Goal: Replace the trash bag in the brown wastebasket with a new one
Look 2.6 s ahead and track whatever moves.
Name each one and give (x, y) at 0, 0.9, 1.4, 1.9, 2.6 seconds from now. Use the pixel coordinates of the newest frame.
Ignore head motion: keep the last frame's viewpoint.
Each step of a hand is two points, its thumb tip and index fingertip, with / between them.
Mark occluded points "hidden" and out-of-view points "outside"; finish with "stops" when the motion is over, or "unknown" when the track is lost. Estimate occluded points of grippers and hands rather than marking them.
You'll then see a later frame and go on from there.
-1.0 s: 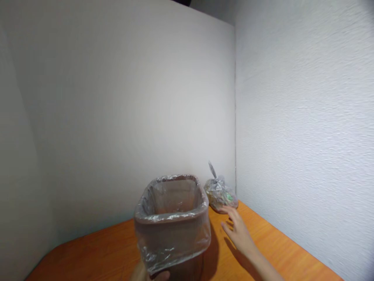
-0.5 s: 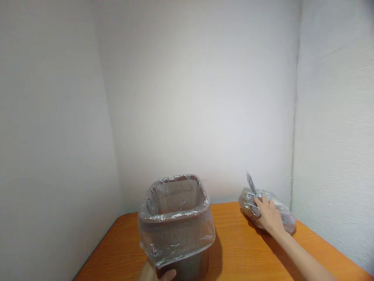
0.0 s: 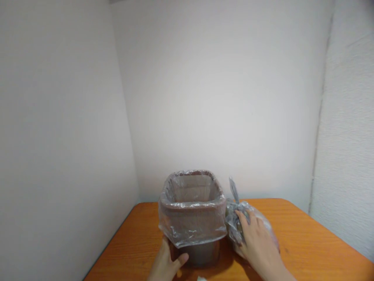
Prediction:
empty clear plastic trash bag: hidden (192, 192) (192, 189) (198, 202) (114, 186)
tied plastic bag full of trash: (250, 227) (237, 221) stops
right hand: (246, 236)/(237, 215) (221, 181)/(220, 181) (205, 170)/(210, 176) (206, 169)/(210, 174) (129, 191)/(133, 188)

